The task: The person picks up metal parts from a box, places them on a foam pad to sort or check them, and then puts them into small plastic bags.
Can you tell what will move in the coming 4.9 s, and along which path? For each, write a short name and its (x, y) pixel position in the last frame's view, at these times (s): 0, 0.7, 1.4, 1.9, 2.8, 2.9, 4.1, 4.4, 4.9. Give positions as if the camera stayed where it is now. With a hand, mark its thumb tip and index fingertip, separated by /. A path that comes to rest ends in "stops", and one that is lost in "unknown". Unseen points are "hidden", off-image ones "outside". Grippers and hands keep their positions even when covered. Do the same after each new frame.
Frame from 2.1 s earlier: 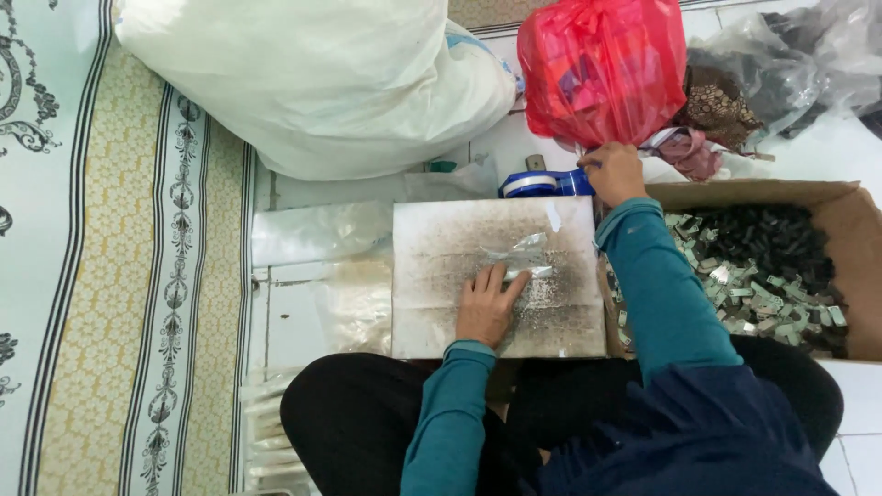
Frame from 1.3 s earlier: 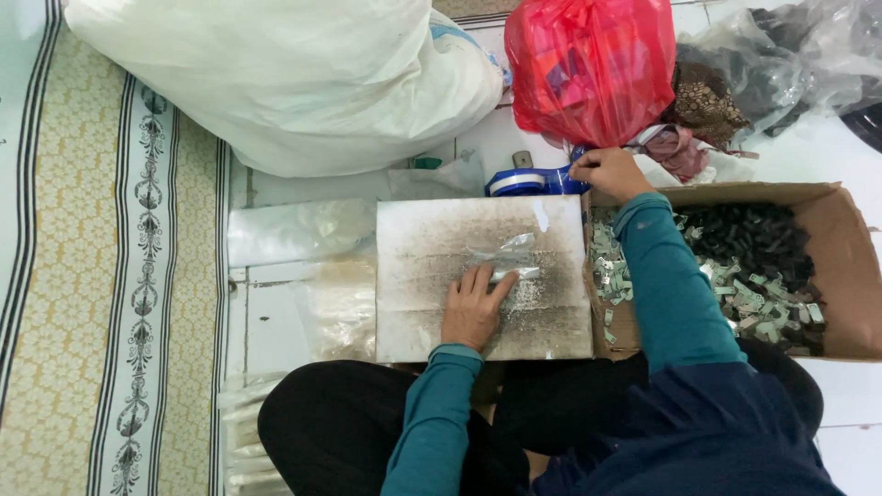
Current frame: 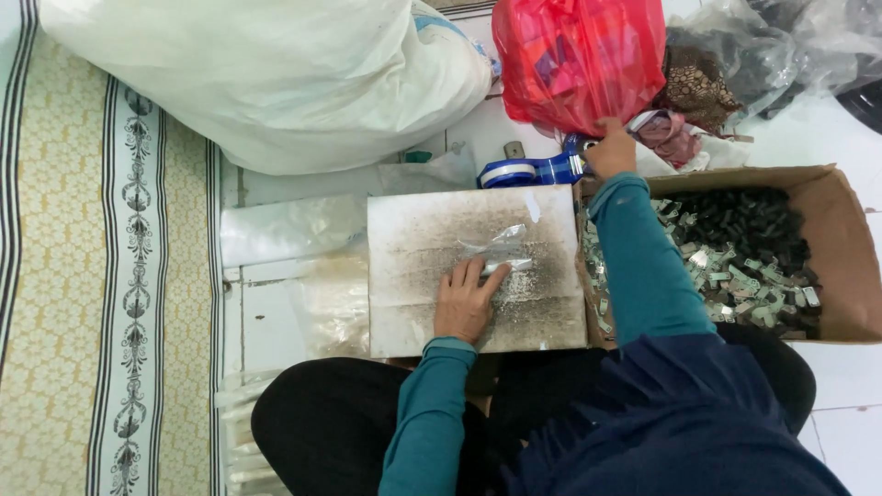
small clear plastic packet of metal parts: (499, 263) (506, 266) (500, 264) (510, 266) (408, 281) (340, 295) (255, 388) (244, 396) (248, 383)
left hand: (487, 279)/(504, 267) (499, 276)/(509, 271) (492, 276)/(504, 268) (498, 276)/(500, 269) (381, 250)/(392, 250) (315, 276)/(331, 280) (256, 410)/(258, 405) (254, 412)/(254, 401) (294, 280)/(307, 262)
right hand: (590, 150)/(599, 125) (516, 257)/(489, 211) (513, 262)/(488, 217) (526, 250)/(518, 213) (400, 286)/(406, 278) (340, 304)/(345, 297) (265, 367)/(270, 370) (252, 378)/(255, 382) (348, 237)/(346, 229)

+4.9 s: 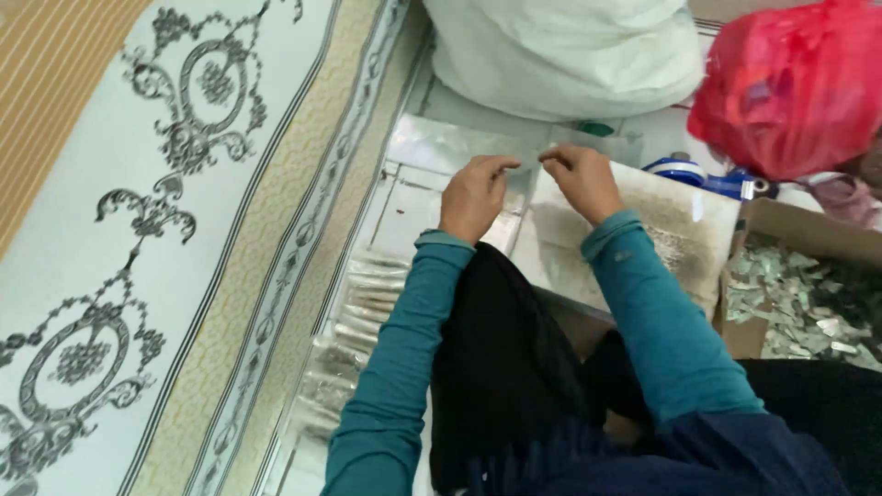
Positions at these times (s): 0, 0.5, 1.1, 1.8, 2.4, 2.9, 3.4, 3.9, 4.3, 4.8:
green and grey cloth rag: (595, 139) (595, 139) (590, 144) (634, 187) (652, 212) (637, 194) (618, 195) (636, 166) (618, 157) (583, 145)
left hand: (500, 173)/(516, 162) (637, 173)/(624, 166) (605, 155)/(593, 161) (652, 226)/(650, 218) (662, 233)/(666, 224) (629, 212)/(619, 192) (624, 190)/(622, 177) (644, 147)/(652, 134) (625, 164)/(636, 137) (675, 195)/(687, 180)
right hand: (547, 160)/(543, 155) (637, 207)/(641, 192) (637, 204)/(640, 189) (658, 208)/(647, 209) (666, 233)/(662, 245) (648, 241)/(656, 218) (647, 218)/(630, 224) (680, 174)/(683, 160) (654, 169)/(666, 137) (751, 220)/(754, 201)

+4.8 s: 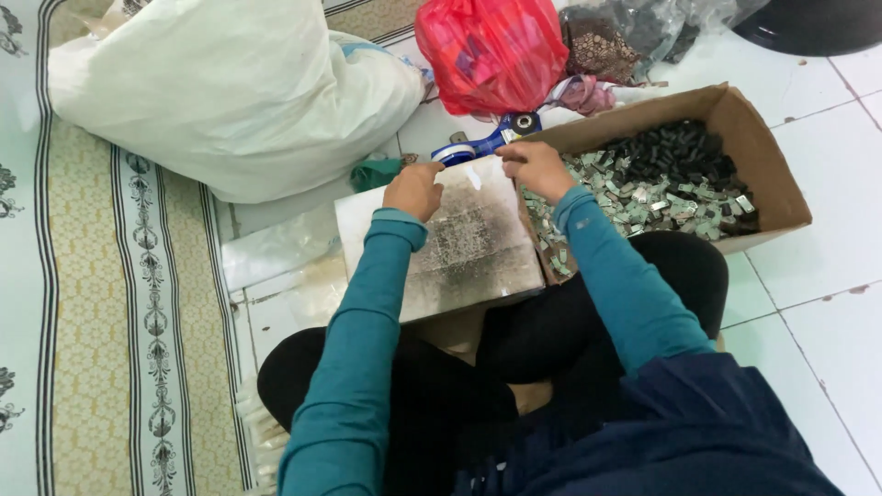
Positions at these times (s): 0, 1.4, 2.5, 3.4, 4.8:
small flat metal parts: hidden hidden hidden (559, 200) (460, 217)
left hand: (439, 183)/(443, 165) (551, 189)/(546, 172) (549, 196)/(552, 185) (548, 200)/(545, 196) (453, 196)/(448, 187)
right hand: (502, 167)/(496, 150) (578, 201)/(564, 167) (578, 192)/(573, 186) (571, 193)/(567, 179) (502, 173)/(491, 165)

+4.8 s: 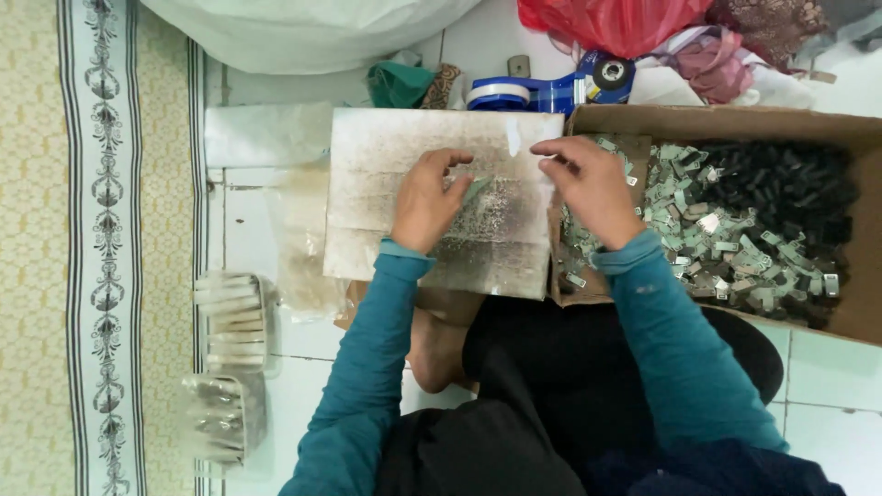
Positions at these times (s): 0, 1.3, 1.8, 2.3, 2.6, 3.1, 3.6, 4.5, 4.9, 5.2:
small flat metal parts: hidden (622, 201) (527, 183) (501, 186) (486, 189) stops
small flat metal parts: hidden hidden hidden hidden hidden hidden (623, 186) (491, 169) (499, 173) (499, 173)
left hand: (469, 173)/(469, 157) (606, 202)/(609, 191) (522, 186)/(520, 178) (533, 171)/(542, 153) (601, 223)/(604, 224) (591, 212)/(595, 203) (611, 191)/(624, 181) (476, 172)/(483, 147) (600, 211)/(605, 203) (598, 204)/(599, 193)
right hand: (544, 162)/(535, 147) (624, 207)/(625, 204) (535, 190)/(533, 178) (610, 176)/(610, 163) (632, 230)/(632, 225) (626, 226)/(632, 211) (615, 208)/(628, 176) (561, 170)/(556, 149) (630, 215)/(629, 207) (621, 220)/(616, 208)

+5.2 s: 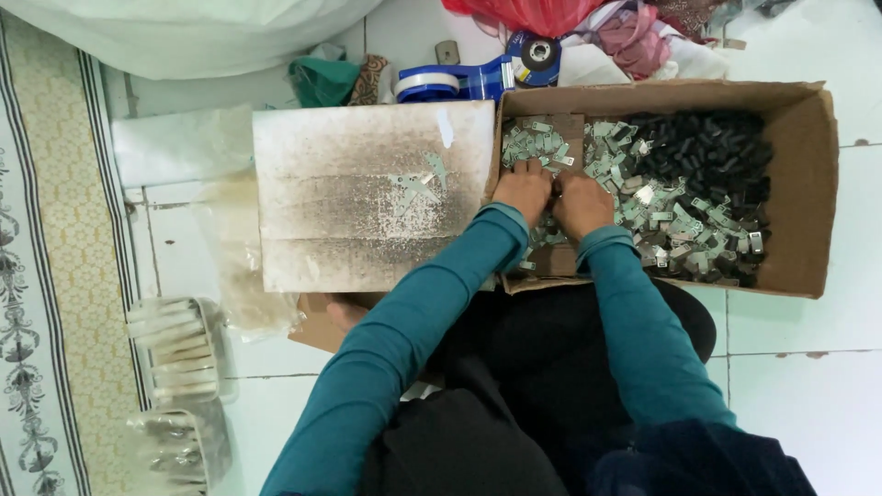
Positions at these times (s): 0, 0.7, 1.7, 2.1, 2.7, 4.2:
small flat metal parts: hidden (556, 165) (373, 183) stops
left hand: (539, 187)/(539, 176) (539, 176)/(543, 167) (542, 169)/(549, 158) (532, 162)/(529, 157) (554, 158)/(560, 160) (534, 153)/(530, 144)
right hand: (561, 201)/(556, 189) (568, 172)/(565, 161) (563, 157)/(563, 147) (553, 173)/(551, 166) (571, 167)/(575, 161) (546, 163)/(541, 150)

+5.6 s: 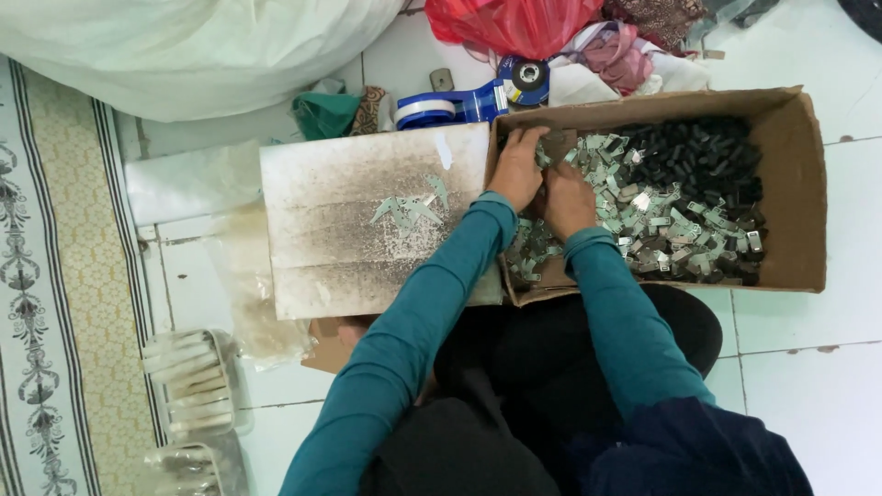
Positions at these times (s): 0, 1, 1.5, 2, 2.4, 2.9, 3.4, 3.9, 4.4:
small flat metal parts: (543, 161) (547, 163) (459, 196) (402, 220) (402, 220) (402, 220) (402, 220) (402, 220) hidden
small flat metal parts: hidden hidden hidden hidden hidden (543, 165) (540, 164) (544, 168) (467, 186)
left hand: (530, 160)/(545, 124) (544, 176)/(559, 155) (447, 203)/(455, 175) (512, 182)/(530, 156) (515, 168)/(516, 173) (527, 155)/(536, 152) (530, 161)/(540, 149) (530, 166)/(538, 159) (459, 181)/(463, 168)
right hand: (540, 194)/(547, 181) (556, 180)/(559, 163) (472, 203)/(465, 192) (552, 168)/(550, 153) (518, 199)/(526, 174) (541, 181)/(543, 179) (534, 188)/(541, 181) (540, 178)/(552, 163) (474, 193)/(472, 188)

